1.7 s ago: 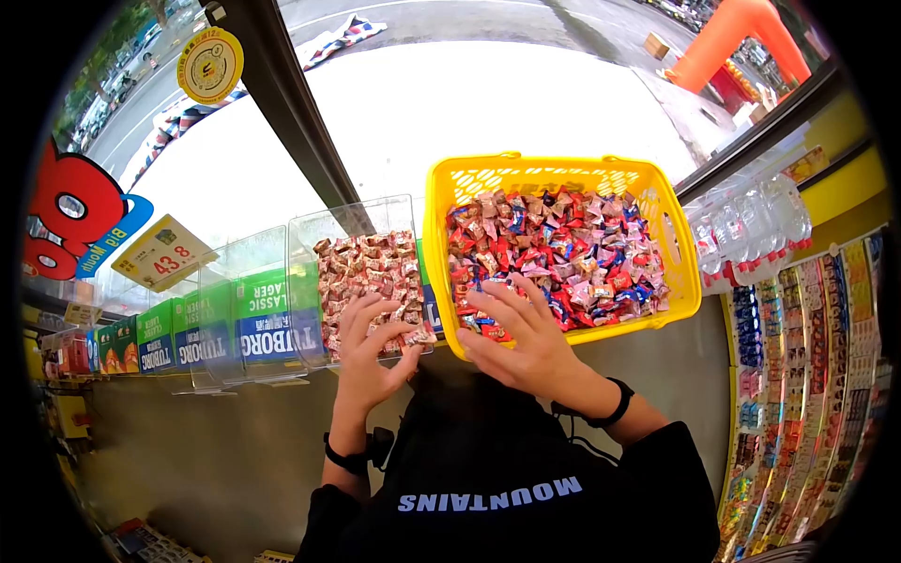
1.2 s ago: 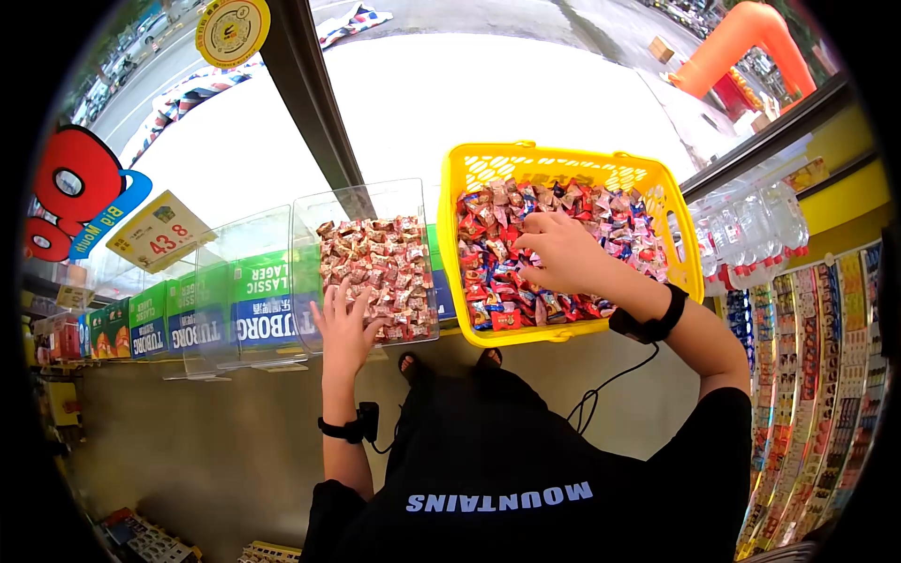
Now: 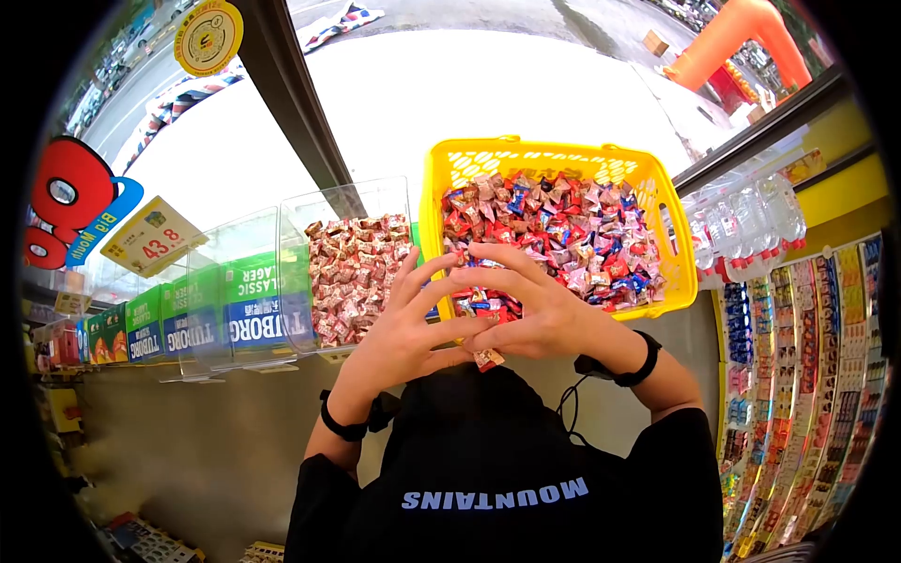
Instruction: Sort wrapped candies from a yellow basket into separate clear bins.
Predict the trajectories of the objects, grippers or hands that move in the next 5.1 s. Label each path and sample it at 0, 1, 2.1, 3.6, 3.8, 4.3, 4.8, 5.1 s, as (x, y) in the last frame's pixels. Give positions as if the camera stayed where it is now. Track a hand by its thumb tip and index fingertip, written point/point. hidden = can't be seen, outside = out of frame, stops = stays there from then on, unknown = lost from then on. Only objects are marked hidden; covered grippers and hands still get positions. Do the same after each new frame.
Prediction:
brown wrapped candy: hidden hidden hidden (471, 301) (471, 325) (448, 334) hidden hidden
left hand: (470, 351)/(483, 323) (341, 335)/(331, 321) (472, 304)/(474, 256) (481, 318)/(466, 286) (476, 328)/(464, 300) (457, 346)/(442, 323) (380, 319)/(366, 310) (397, 329)/(387, 313)
right hand: (483, 342)/(474, 346) (467, 334)/(453, 324) (499, 257)/(477, 224) (486, 307)/(488, 292) (492, 318)/(485, 306) (469, 337)/(458, 322) (487, 324)/(485, 309) (493, 325)/(493, 314)

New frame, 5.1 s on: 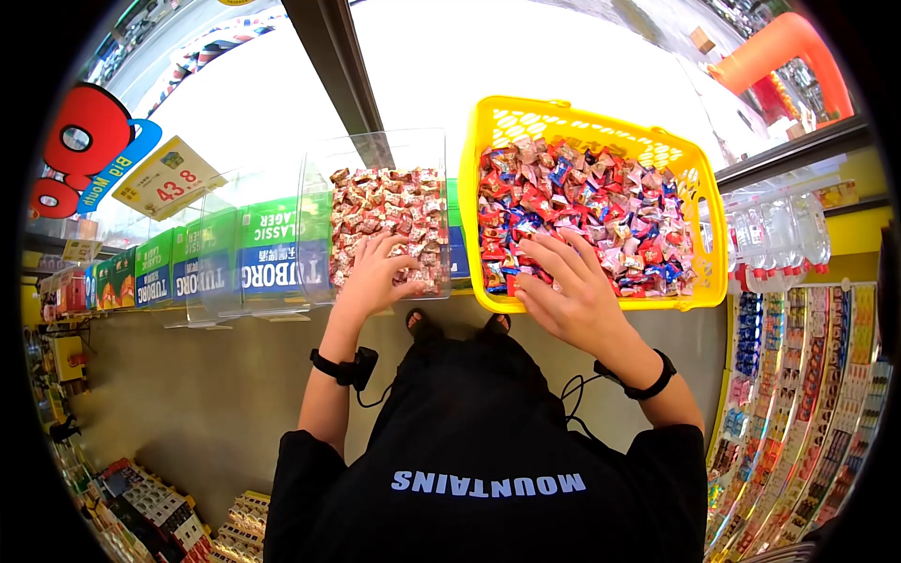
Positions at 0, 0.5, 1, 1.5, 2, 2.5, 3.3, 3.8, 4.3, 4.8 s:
brown wrapped candy: hidden hidden hidden (512, 154) (480, 245) (499, 311) (451, 302) hidden hidden hidden
left hand: (418, 287)/(410, 269) (430, 275)/(424, 261) (426, 267)/(421, 257) (426, 268)/(422, 256) (437, 272)/(431, 236) (484, 318)/(494, 315) (439, 314)/(434, 295) (405, 283)/(402, 270) (418, 282)/(414, 267) (452, 180)/(459, 152)
right hand: (526, 294)/(528, 282) (572, 254)/(568, 233) (530, 204)/(510, 174) (532, 188)/(515, 166) (528, 275)/(497, 242) (519, 304)/(513, 283) (476, 305)/(467, 293) (500, 307)/(495, 294) (538, 311)/(535, 297) (581, 290)/(592, 275)

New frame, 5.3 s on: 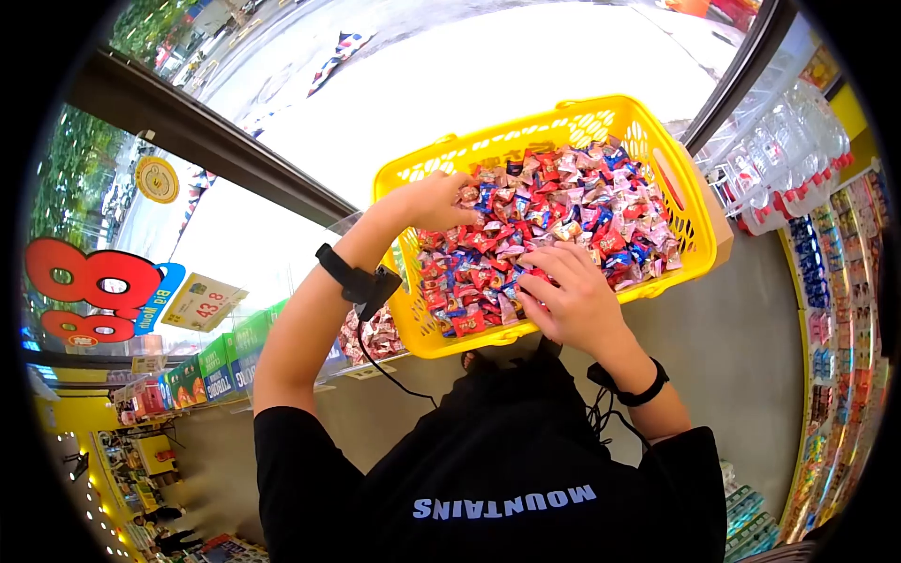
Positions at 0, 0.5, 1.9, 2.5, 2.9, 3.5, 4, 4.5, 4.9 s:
brown wrapped candy: hidden hidden hidden hidden hidden (384, 344) (374, 360) (381, 364) (379, 356)
left hand: (479, 219)/(470, 183) (503, 291)/(505, 227) (404, 258)/(365, 220) (405, 254)/(365, 217) (409, 252)/(367, 217) (389, 349)/(376, 322) (364, 362)/(360, 360) (374, 368)/(364, 361) (375, 360)/(365, 353)
right hand: (524, 296)/(524, 282) (522, 300)/(526, 287) (518, 300)/(521, 289) (478, 235)/(457, 225) (491, 223)/(467, 220) (410, 373)/(385, 348) (389, 381)/(376, 364) (391, 367)/(389, 355) (389, 359)/(391, 352)

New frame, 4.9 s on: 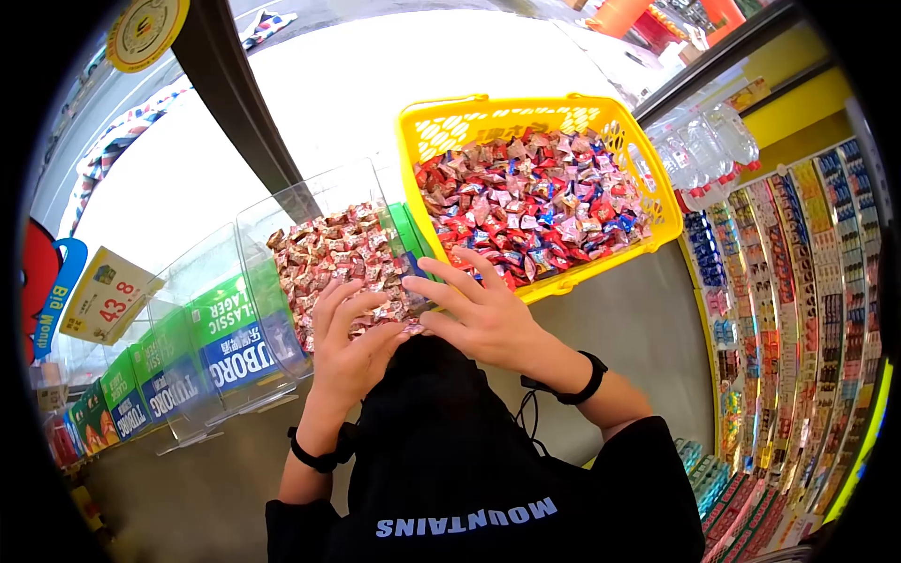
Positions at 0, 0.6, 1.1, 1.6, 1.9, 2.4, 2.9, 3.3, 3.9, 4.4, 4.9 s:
pale pink wrapped candy: hidden hidden hidden (527, 267) (537, 245) (521, 280) (475, 274) (347, 289) hidden hidden hidden
left hand: (401, 337)/(394, 328) (362, 303)/(358, 298) (343, 307)/(335, 299) (331, 309)/(328, 303) (364, 312)/(355, 287) (510, 304)/(504, 272) (458, 295)/(457, 269) (342, 303)/(323, 287) (473, 245)/(468, 204) (505, 251)/(506, 220) (505, 251)/(506, 220)
right hand: (430, 330)/(434, 321) (431, 338)/(432, 328) (554, 256)/(548, 239) (537, 265)/(532, 257) (548, 246)/(553, 233) (544, 281)/(545, 271) (550, 256)/(556, 249) (552, 238)/(559, 219) (557, 237)/(563, 215) (616, 211)/(624, 200) (621, 202)/(626, 200)

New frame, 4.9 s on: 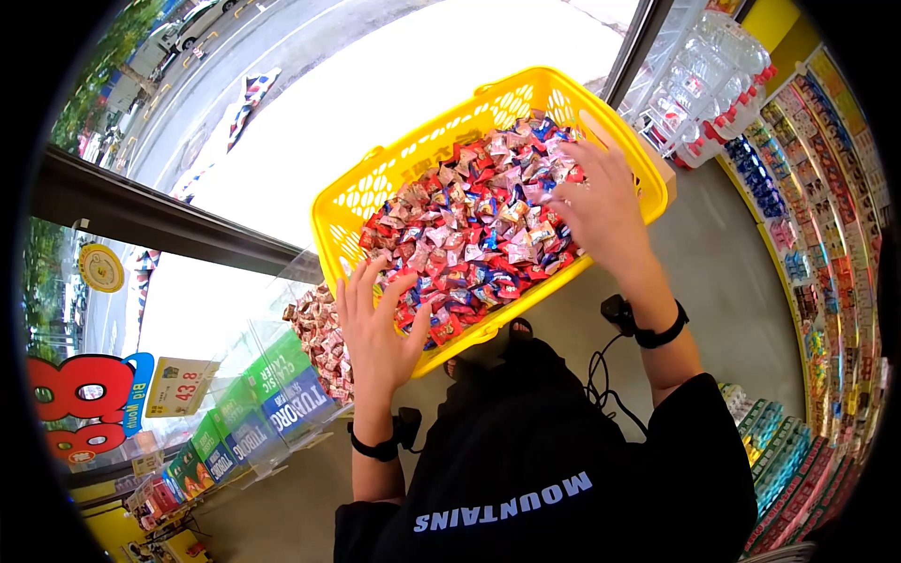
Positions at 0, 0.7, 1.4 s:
pink wrapped candy: (546, 198) (436, 329) (427, 337)
left hand: (422, 308)/(413, 279) (429, 326)/(430, 302) (425, 350)/(415, 332)
right hand: (553, 205)/(560, 199) (440, 322)/(446, 310) (447, 333)/(439, 329)

